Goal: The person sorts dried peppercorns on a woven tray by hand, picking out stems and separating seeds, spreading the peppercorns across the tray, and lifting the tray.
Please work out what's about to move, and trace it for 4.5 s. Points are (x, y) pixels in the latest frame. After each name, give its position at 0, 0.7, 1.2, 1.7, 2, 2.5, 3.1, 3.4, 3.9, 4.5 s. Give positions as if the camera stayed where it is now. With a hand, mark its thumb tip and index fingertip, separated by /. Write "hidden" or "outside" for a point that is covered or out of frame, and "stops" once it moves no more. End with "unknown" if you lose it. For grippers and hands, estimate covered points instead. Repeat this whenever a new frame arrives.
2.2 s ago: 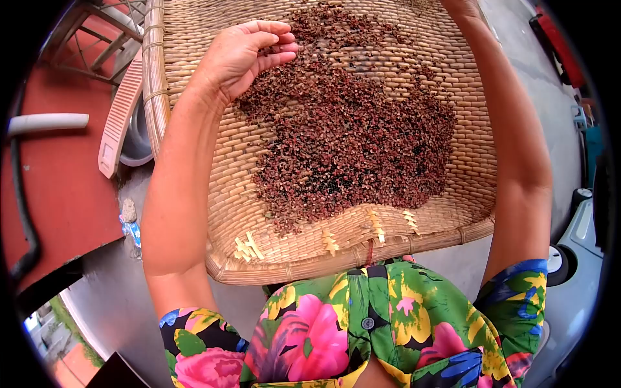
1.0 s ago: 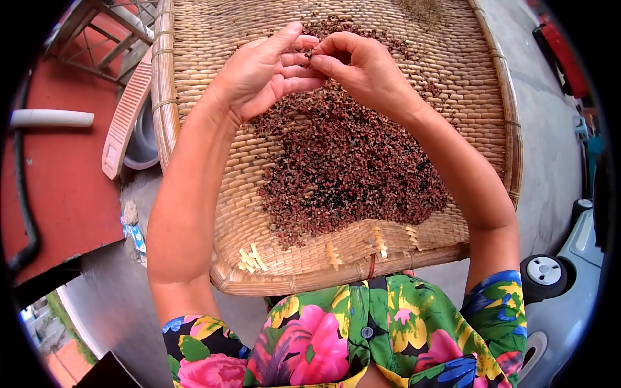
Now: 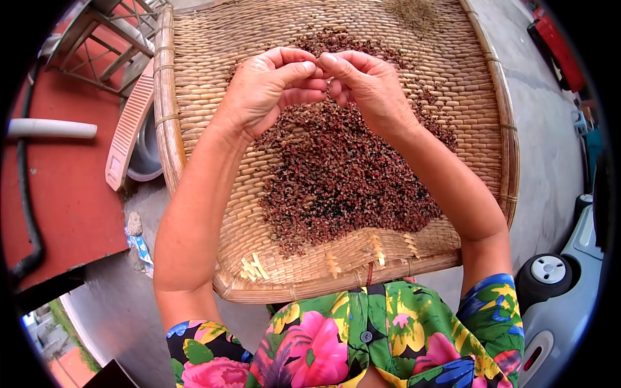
left hand: (311, 63)/(315, 60) (318, 64)/(319, 63) (319, 59)/(316, 44) (319, 62)/(320, 58) (314, 72)/(312, 77) (309, 63)/(311, 68) (299, 63)/(301, 82) (274, 69)/(267, 73) (297, 82)/(291, 81) (324, 88)/(322, 89)
right hand: (325, 58)/(320, 69) (327, 61)/(321, 76) (320, 69)/(325, 74) (320, 70)/(325, 78) (320, 77)/(329, 85) (329, 76)/(336, 86) (334, 44)/(332, 55) outside (317, 147)/(317, 134) (327, 96)/(328, 101)

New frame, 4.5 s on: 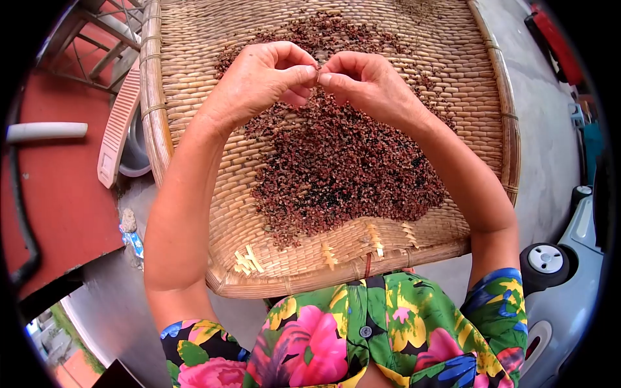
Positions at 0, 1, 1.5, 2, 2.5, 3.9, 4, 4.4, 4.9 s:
left hand: (317, 70)/(315, 72) (294, 36)/(307, 44) (306, 63)/(302, 76) (295, 31)/(315, 45) (296, 88)/(270, 89) (275, 108)/(268, 99) (274, 101)/(270, 93) (276, 100)/(271, 92) (285, 97)/(282, 89)
right hand: (321, 79)/(321, 85) (335, 49)/(331, 61) (320, 59)/(315, 65) (314, 22)/(305, 23) (454, 22)/(471, 26) (412, 84)/(407, 77) (409, 86)/(405, 78) (305, 132)/(320, 117) (322, 109)/(329, 124)

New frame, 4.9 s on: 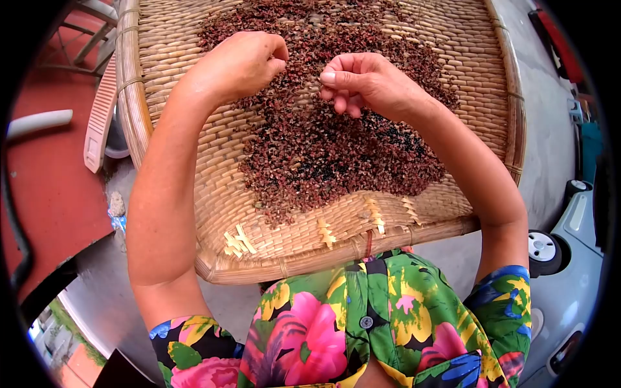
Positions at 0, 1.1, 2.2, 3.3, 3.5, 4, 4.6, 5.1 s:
left hand: (277, 60)/(274, 52) (329, 38)/(325, 37) (328, 31)/(321, 42) (315, 32)/(316, 53) (321, 7)/(328, 1) (315, 4)/(316, 14) (293, 1)/(301, 19) (243, 57)/(231, 30)
right hand: (320, 72)/(327, 89) (326, 31)/(327, 38) (331, 21)/(337, 32) outside/(380, 19) (342, 10)/(348, 29) (340, 9)/(339, 33) (344, 0)/(346, 10) outside

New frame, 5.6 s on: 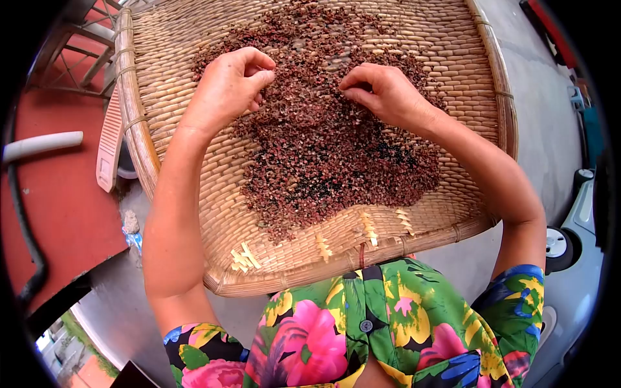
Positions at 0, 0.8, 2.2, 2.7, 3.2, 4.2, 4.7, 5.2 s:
left hand: (271, 65)/(271, 63) (238, 49)/(245, 45) (261, 39)/(277, 34) (248, 23)/(263, 17) (273, 27)/(285, 44) (249, 59)/(242, 51) (263, 61)/(258, 52) (269, 68)/(266, 57)
right hand: (349, 85)/(348, 81) (293, 66)/(287, 57) (289, 35)/(295, 47) (299, 2)/(304, 19) (302, 11)/(294, 27) outside (308, 179)/(286, 166) (395, 71)/(395, 53)

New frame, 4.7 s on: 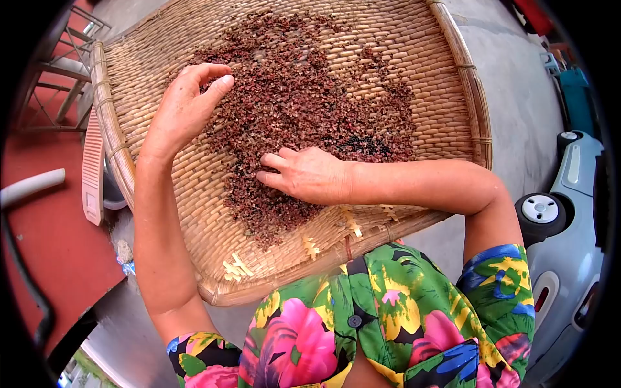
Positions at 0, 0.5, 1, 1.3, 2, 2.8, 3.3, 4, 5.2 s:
pile of dried red peppercorns: (301, 128) (304, 135) (302, 131) (298, 141) (300, 146) (305, 149) (303, 151) (301, 154) (303, 102)
left hand: (229, 79)/(224, 70) (235, 85)/(232, 75) (236, 91)/(231, 81) (244, 97)/(240, 84) (248, 104)/(245, 92) (254, 113)/(251, 101) (254, 114)/(249, 102) (255, 109)/(252, 94) (224, 87)/(214, 67)
right hand: (287, 184)/(264, 174) (356, 69)/(354, 52) (283, 191)/(273, 184) (376, 127)/(368, 119) (318, 184)/(298, 175) (323, 203)/(312, 195) (366, 163)/(357, 159) (355, 165)/(345, 150) (341, 103)/(345, 94)

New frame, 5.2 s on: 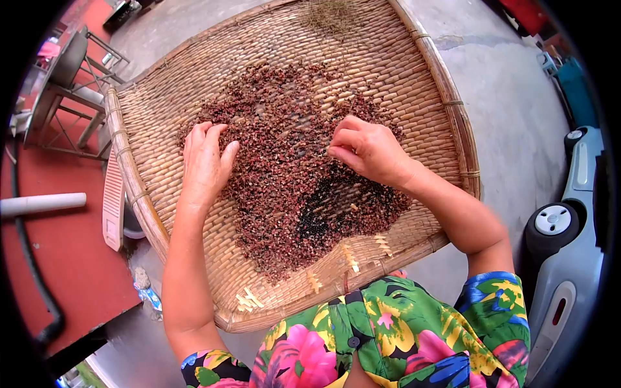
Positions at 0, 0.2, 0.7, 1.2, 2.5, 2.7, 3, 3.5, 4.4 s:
pile of dried red peppercorns: (296, 170) (296, 170) (296, 170) (296, 170) (298, 189) (305, 192) (302, 196) (294, 193) (316, 195)
left hand: (232, 144)/(222, 125) (238, 146)/(228, 127) (239, 145)/(229, 125) (236, 144)/(227, 124) (220, 155)/(209, 131) (262, 177)/(261, 159) (219, 157)/(214, 150) (192, 138)/(177, 122) (142, 162)/(143, 163)
right hand: (333, 156)/(336, 147) (344, 125)/(350, 120) (331, 38)/(356, 5) (343, 18)/(341, 17) (371, 126)/(360, 103) (360, 156)/(348, 139) (347, 175)/(333, 159) (317, 157)/(324, 148) (430, 85)/(434, 70)

